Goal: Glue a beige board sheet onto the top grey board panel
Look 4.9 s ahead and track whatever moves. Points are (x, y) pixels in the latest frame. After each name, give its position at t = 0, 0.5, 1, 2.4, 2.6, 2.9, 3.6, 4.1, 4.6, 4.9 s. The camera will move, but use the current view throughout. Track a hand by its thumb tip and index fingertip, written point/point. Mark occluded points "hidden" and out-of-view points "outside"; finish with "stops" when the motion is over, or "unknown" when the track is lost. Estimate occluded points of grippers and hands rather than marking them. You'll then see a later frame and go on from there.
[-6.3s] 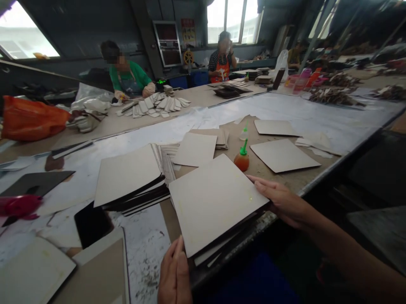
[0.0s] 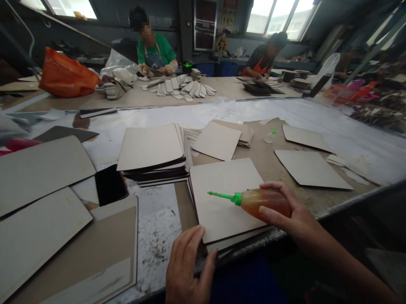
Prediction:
amber glue bottle with green nozzle: (261, 203) (253, 196) (251, 202) (266, 199) (252, 191) (240, 184) (234, 180) (235, 180) (246, 197) (257, 214)
left hand: (210, 251)/(206, 231) (209, 245)/(210, 231) (237, 236)/(225, 214) (271, 253)/(255, 223) unknown
right hand: (262, 205)/(262, 189) (252, 195)/(249, 183) (256, 195)/(244, 191) (262, 204)/(265, 183) (247, 202)/(254, 176) (237, 195)/(240, 173) (231, 190)/(231, 170) (233, 191)/(232, 173) (246, 212)/(241, 188) (257, 231)/(250, 204)

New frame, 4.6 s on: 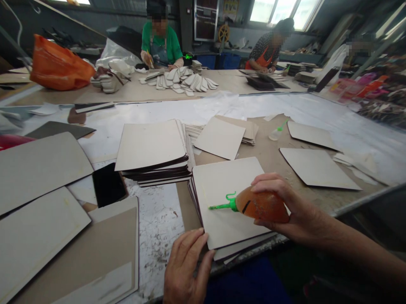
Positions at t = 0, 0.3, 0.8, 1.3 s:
amber glue bottle with green nozzle: (259, 205) (272, 226) (287, 238) (331, 234)
right hand: (257, 221)/(254, 196) (272, 244)/(265, 215) (286, 258)/(280, 225) (325, 253)/(321, 215)

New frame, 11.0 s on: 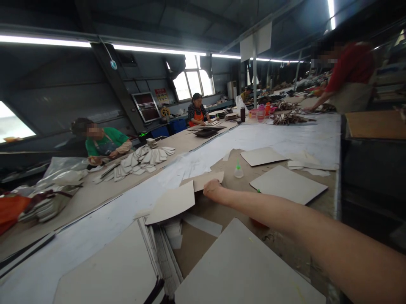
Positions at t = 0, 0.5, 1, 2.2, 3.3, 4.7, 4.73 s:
beige board sheet: hidden hidden (199, 285) outside outside outside outside

